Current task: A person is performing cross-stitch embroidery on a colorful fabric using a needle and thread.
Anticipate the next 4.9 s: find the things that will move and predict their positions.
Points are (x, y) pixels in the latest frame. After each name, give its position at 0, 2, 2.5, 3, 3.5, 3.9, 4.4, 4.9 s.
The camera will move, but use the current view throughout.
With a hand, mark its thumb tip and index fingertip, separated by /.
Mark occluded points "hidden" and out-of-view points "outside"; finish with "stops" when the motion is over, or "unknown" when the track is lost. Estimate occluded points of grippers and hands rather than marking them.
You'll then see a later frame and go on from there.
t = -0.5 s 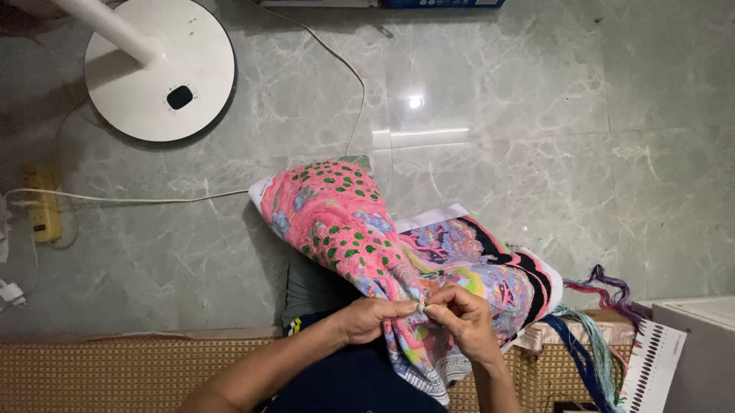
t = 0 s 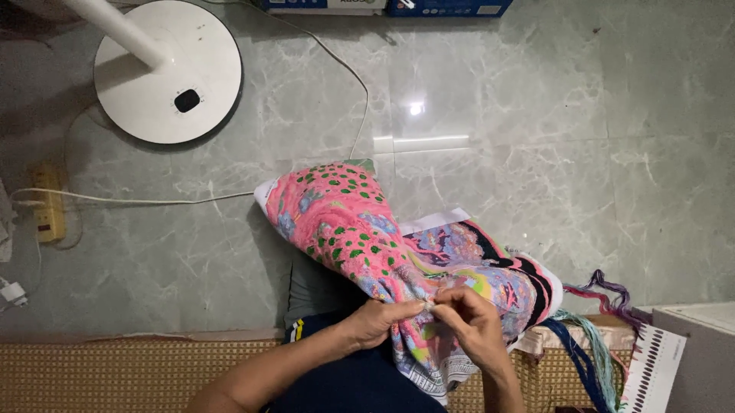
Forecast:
left hand: (417, 310)/(428, 299) (418, 310)/(427, 295) (416, 311)/(421, 303) (416, 313)/(422, 309) (415, 313)/(421, 306) (415, 313)/(421, 307) (412, 308)/(418, 286) (410, 296)/(420, 292)
right hand: (437, 310)/(437, 302) (726, 396)/(723, 392) (435, 319)/(428, 307) (436, 313)/(435, 296) (436, 319)/(433, 295) (436, 315)/(432, 296) (425, 314)/(431, 290) (430, 303)/(426, 293)

